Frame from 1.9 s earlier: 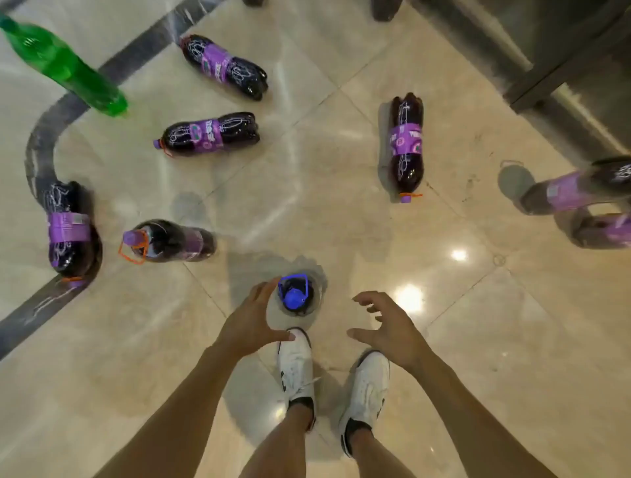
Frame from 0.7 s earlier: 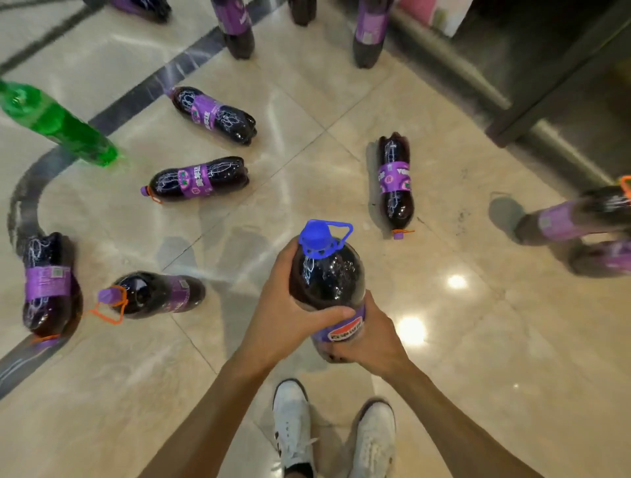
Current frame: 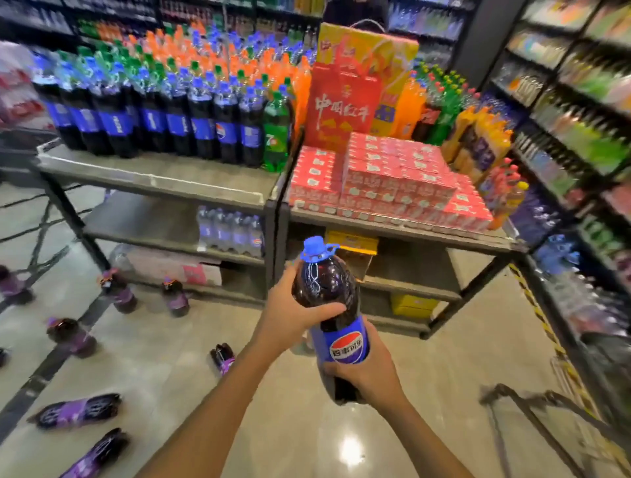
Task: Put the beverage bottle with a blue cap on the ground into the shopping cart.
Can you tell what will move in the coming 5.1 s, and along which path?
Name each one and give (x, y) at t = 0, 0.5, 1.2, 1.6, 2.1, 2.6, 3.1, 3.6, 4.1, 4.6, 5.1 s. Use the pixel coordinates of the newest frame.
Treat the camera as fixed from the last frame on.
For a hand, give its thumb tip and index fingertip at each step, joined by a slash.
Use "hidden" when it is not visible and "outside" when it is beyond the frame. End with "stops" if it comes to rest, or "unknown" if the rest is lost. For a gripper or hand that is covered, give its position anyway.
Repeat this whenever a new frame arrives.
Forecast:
Pepsi bottle with blue cap: (332, 317) (582, 391) outside outside outside outside outside outside outside outside hidden
left hand: (342, 311)/(317, 259) outside outside outside outside outside outside outside outside outside (599, 281)/(590, 259)
right hand: (320, 369)/(345, 324) (553, 429)/(597, 409) outside outside outside outside outside outside outside outside outside

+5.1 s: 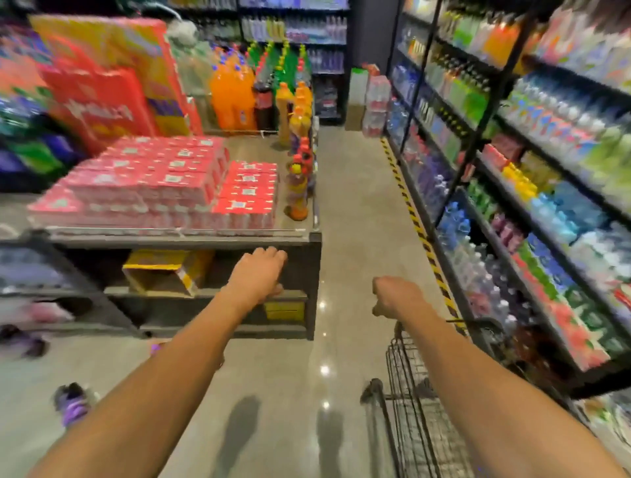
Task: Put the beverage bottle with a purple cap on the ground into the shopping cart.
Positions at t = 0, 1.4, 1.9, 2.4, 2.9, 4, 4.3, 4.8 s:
grape soda bottle with purple cap: hidden (200, 338) (200, 338) (200, 338) (203, 342) (199, 274) (243, 271) (422, 339)
left hand: (283, 286)/(284, 258) (121, 298)/(117, 285) (153, 328)/(156, 316) (198, 354)/(194, 332) (207, 350)/(200, 332) (203, 283)/(212, 253) (249, 275)/(271, 247) (445, 347)/(471, 320)
right hand: (374, 307)/(378, 290) (187, 298)/(191, 287) (188, 353)/(199, 343) (211, 361)/(221, 346) (211, 363)/(217, 345) (198, 318)/(223, 295) (239, 317)/(273, 299) (388, 373)/(433, 376)

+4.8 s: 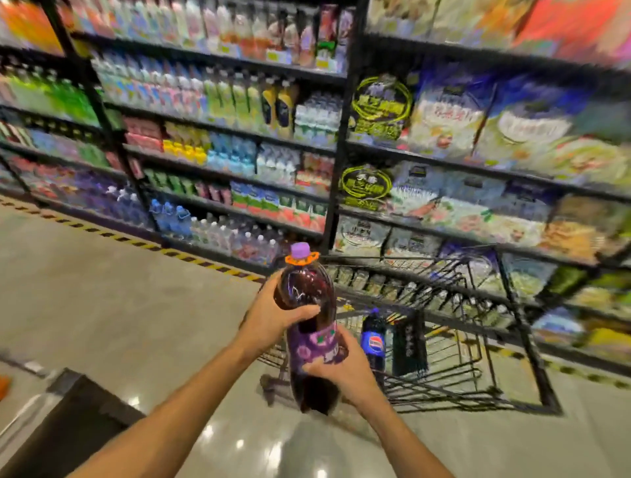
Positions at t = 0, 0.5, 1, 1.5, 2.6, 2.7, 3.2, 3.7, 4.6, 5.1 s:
grape soda bottle with purple cap: (311, 330) (362, 262) (355, 307) (352, 327) (345, 346) stops
left hand: (320, 314)/(302, 277) (373, 247)/(365, 225) (364, 289)/(354, 283) (362, 306)/(351, 308) (239, 278)/(225, 261) (213, 295)/(196, 277) outside unknown
right hand: (306, 375)/(323, 335) (351, 296)/(368, 279) (347, 320)/(357, 316) (347, 329)/(354, 332) (295, 268)/(289, 259) (274, 274)/(267, 264) outside outside outside outside

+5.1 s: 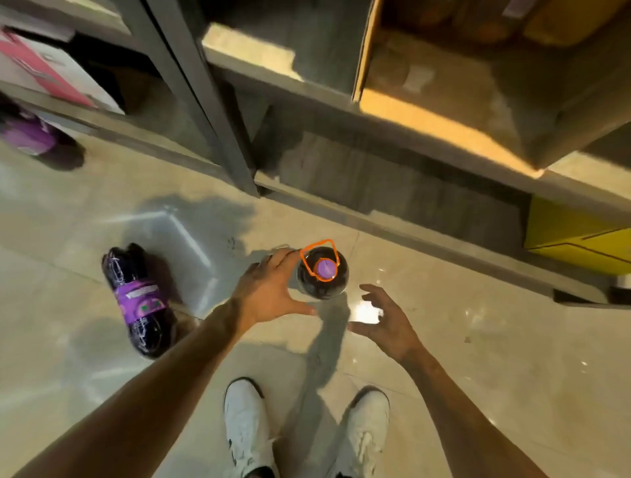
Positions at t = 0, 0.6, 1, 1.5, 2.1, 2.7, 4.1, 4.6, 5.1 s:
grape soda bottle with purple cap: (323, 272) (315, 248) (333, 261) hidden hidden hidden outside outside outside
left hand: (322, 315)/(307, 251) (325, 279)/(320, 236) (393, 329)/(351, 207) unknown
right hand: (347, 333)/(359, 293) (314, 293)/(325, 255) (338, 346)/(366, 258) unknown

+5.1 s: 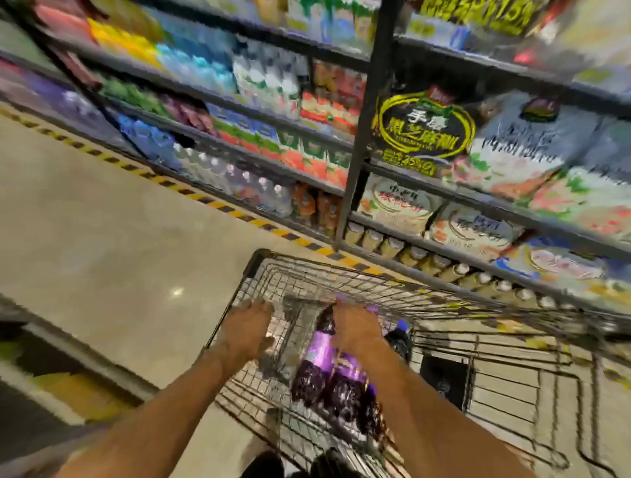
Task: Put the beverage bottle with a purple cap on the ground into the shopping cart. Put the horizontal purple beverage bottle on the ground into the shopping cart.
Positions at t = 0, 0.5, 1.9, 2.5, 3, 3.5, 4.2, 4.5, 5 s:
left hand: (274, 337)/(272, 304) (140, 443)/(109, 403) unknown
right hand: (337, 336)/(340, 312) (237, 350)/(231, 317) unknown

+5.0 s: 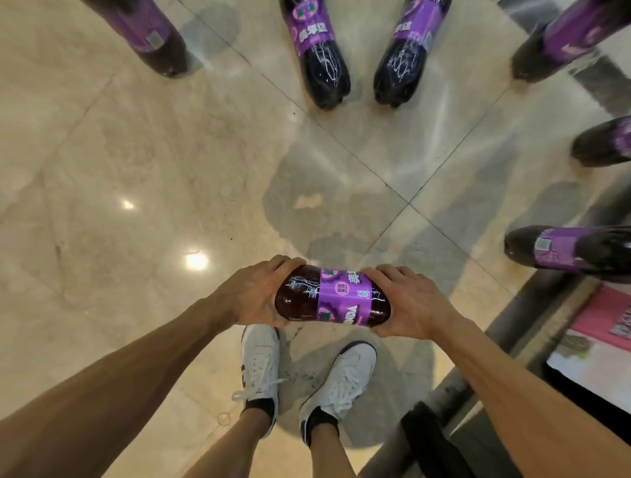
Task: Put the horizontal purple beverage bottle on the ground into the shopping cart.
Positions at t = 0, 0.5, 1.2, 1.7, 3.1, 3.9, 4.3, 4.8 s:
grape soda bottle with purple cap: (337, 297) hidden hidden hidden hidden hidden hidden outside

